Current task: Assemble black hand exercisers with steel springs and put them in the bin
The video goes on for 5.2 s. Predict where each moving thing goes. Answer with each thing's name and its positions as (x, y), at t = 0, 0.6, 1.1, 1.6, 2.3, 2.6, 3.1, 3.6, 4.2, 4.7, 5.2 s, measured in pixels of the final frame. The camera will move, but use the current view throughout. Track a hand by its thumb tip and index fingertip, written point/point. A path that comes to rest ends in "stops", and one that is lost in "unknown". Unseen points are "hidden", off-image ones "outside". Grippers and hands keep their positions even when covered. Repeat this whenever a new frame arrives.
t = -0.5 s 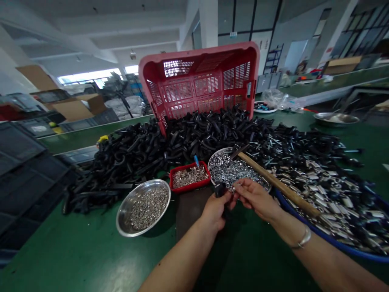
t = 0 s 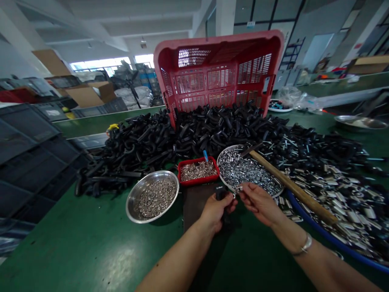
black plastic exerciser handle: (222, 199) (223, 210) (220, 216) (210, 209) (214, 212) (213, 215) (211, 211) (209, 213) (202, 201) (204, 199) (202, 198)
steel spring: (238, 191) (237, 189) (229, 192) (213, 187) (215, 192) (210, 191) (209, 191) (209, 191) (200, 186) stops
adjusting bolt with black knob: hidden hidden hidden hidden hidden hidden hidden (219, 194) (207, 208) (213, 198) (215, 192)
left hand: (235, 194)/(230, 194) (228, 196)/(230, 199) (219, 195)/(226, 204) (209, 190)/(216, 198) (211, 192)/(220, 199) (214, 193)/(217, 196) (212, 191)/(216, 192) (205, 189)/(213, 199) (198, 203)/(209, 205) (209, 198)/(212, 200) (210, 191)/(209, 193)
right hand: (241, 187)/(240, 191) (236, 188)/(233, 185) (228, 194)/(223, 190) (228, 170)/(226, 170) (219, 195)/(213, 189) (214, 194)/(217, 196) (283, 158)/(278, 157) (222, 197)/(221, 192) (214, 221)/(204, 210) (215, 202)/(217, 204) (214, 190)/(216, 196)

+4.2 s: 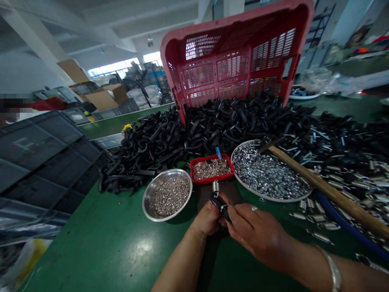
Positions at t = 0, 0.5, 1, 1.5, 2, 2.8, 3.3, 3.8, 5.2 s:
black plastic exerciser handle: (218, 203) (220, 200) (215, 200) (213, 200) (220, 200) (215, 195) (219, 198) stops
steel spring: (216, 187) (218, 185) (214, 185) (215, 188) (220, 186) (228, 189) stops
adjusting bolt with black knob: (224, 210) (230, 199) (230, 192) (228, 194) (230, 199) (223, 202) stops
wooden-handled hammer: (317, 184) (317, 184) (317, 184) (317, 184) (317, 184) (317, 184) (319, 176) (317, 186) (310, 218)
blue-handled hook tool: (218, 152) (218, 152) (218, 152) (218, 152) (218, 152) (219, 148) (210, 163) stops
left hand: (214, 206)/(226, 208) (226, 199)/(229, 201) (226, 192)/(225, 193) (225, 191)/(224, 195) (239, 206)/(229, 198) (221, 188)/(214, 179) (210, 171)/(210, 170) (217, 177)/(219, 176) (218, 184)/(216, 186)
right hand: (233, 226)/(222, 214) (234, 204)/(236, 206) (231, 190)/(233, 196) (230, 192)/(233, 200) (234, 194)/(244, 222) (221, 152)/(222, 148) (265, 152)/(269, 149) (288, 164)/(287, 169) (299, 224)/(294, 201)

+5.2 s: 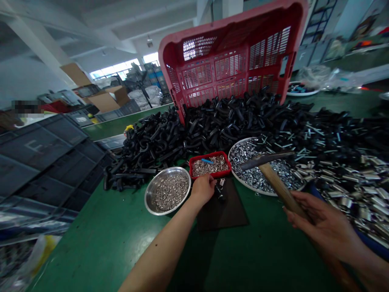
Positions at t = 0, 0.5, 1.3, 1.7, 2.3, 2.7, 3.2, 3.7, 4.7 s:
black plastic exerciser handle: (218, 193) (220, 194) (218, 198) (217, 198) (213, 194) (209, 198) (211, 202) (211, 201) (209, 199)
steel spring: (222, 182) (223, 183) (226, 187) (225, 187) (217, 183) (224, 187) (225, 191) (225, 191) (222, 189)
wooden-handled hammer: (294, 208) (292, 210) (288, 199) (292, 177) (291, 187) (291, 187) (294, 182) (280, 195) (303, 180)
left hand: (214, 181)/(213, 182) (219, 184)/(218, 184) (233, 212)/(215, 191) (234, 210)/(216, 193) (230, 200)/(214, 191) (231, 210)/(217, 192) (223, 214)/(216, 191) (226, 214)/(216, 192) (226, 211)/(213, 190)
right hand: (287, 215)/(284, 194) (286, 216)/(283, 196) (279, 199)/(278, 184) (281, 178)/(279, 168) (234, 201)/(227, 191) (221, 197)/(227, 214) (278, 183)/(285, 179) (284, 205)/(279, 185) (292, 179)/(291, 164)

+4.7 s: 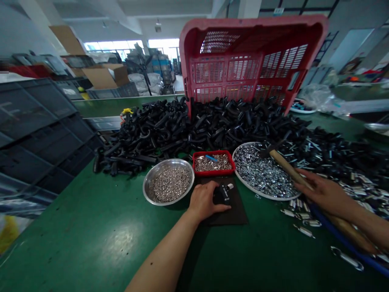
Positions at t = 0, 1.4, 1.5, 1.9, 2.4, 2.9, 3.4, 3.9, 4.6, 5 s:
black plastic exerciser handle: (219, 195) (228, 195) (228, 195) (227, 198) (227, 195) (233, 197) (230, 206) (226, 210) (224, 216) (222, 215)
black plastic exerciser handle: hidden hidden hidden hidden (179, 133) (225, 182) (223, 193) (224, 190) (224, 204) (222, 202)
steel spring: (230, 187) (236, 179) (236, 179) (237, 179) (236, 178) (241, 179) (236, 187) (229, 190) (223, 200) (222, 195)
wooden-handled hammer: (309, 188) (311, 175) stops
left hand: (231, 208)/(219, 187) (182, 141)/(180, 141) (176, 146)/(175, 145) (179, 153)/(176, 151) (185, 138)/(180, 133) (217, 165)/(224, 176) (212, 174)/(215, 183) (218, 181)/(219, 189) (219, 189)/(218, 203) (216, 182)/(217, 188)
right hand: (297, 185)/(296, 172) (230, 178)/(227, 182) (230, 178)/(227, 182) (229, 178)/(227, 182) (230, 178)/(227, 182) (235, 179)/(233, 183) (230, 188)/(232, 193) (225, 194)/(227, 198) (220, 205)/(221, 208) (217, 196)/(216, 200)

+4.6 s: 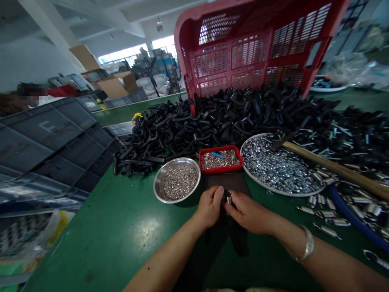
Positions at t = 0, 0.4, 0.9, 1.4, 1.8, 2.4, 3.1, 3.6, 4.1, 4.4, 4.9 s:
black plastic exerciser handle: (229, 213) (228, 213) (225, 204) (226, 200) (217, 205) (217, 205) (217, 205) (224, 206) (225, 206) stops
black plastic exerciser handle: (221, 204) (221, 202) (219, 188) (227, 185) (220, 189) (220, 189) (220, 189) (228, 187) (222, 190) (225, 191) (225, 195)
steel spring: (229, 197) (227, 192) (231, 191) (235, 191) (234, 192) (234, 192) (234, 192) (234, 193) (234, 192) (235, 193) (237, 194)
left hand: (222, 187)/(222, 200) (219, 180)/(222, 185) (241, 217)/(217, 182) (239, 220)/(225, 179) (218, 164)/(217, 161) (221, 158)/(220, 158) (223, 188)/(219, 188) (226, 192)/(223, 191) (241, 219)/(227, 194) (243, 220)/(225, 185) (240, 222)/(226, 183)
right hand: (224, 203)/(226, 206) (221, 194)/(221, 197) (226, 188)/(221, 194) (226, 160)/(224, 161) (229, 157)/(228, 157) (228, 157)/(228, 159) (243, 184)/(249, 192) (240, 187)/(245, 194) (240, 189)/(236, 184) (254, 190)/(244, 180) (331, 172)/(337, 169)

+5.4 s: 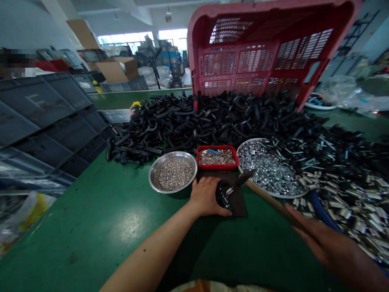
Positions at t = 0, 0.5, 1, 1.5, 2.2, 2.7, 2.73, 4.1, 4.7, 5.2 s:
black plastic exerciser handle: (220, 199) (220, 199) (222, 201) (208, 193) (210, 184) (210, 183) (210, 184) (210, 184) (213, 183) (208, 190)
black plastic exerciser handle: (222, 186) (222, 185) (222, 186) (224, 203) (222, 201) (222, 201) stops
steel spring: (230, 191) (230, 190) (231, 191) (227, 187) (227, 184) (228, 183) (228, 184) (227, 185) (227, 182) (227, 182)
adjusting bolt with black knob: (227, 204) (228, 203) (226, 203) (217, 186) (216, 181) stops
wooden-handled hammer: (286, 213) (290, 200) (335, 169) (326, 166) stops
blue-handled hook tool: (213, 152) (213, 152) (213, 152) (213, 152) (213, 150) (237, 136) (239, 141) (241, 170) (241, 155) (225, 140)
left hand: (232, 215)/(222, 179) (232, 216)/(221, 180) (229, 210)/(222, 187) (217, 178)/(214, 190) (218, 186)/(211, 174) (217, 186)/(211, 174) (217, 186)/(211, 174) (215, 185)/(211, 174) (216, 185)/(211, 172) (185, 176)/(184, 176)
right hand: (300, 235)/(290, 209) (301, 219)/(292, 191) (312, 176)/(308, 165) (232, 184)/(229, 184) (217, 153)/(218, 151) (229, 149)/(231, 145) (229, 151)/(231, 147) (226, 178)/(230, 177) (230, 161)/(232, 159) (220, 150)/(221, 149)

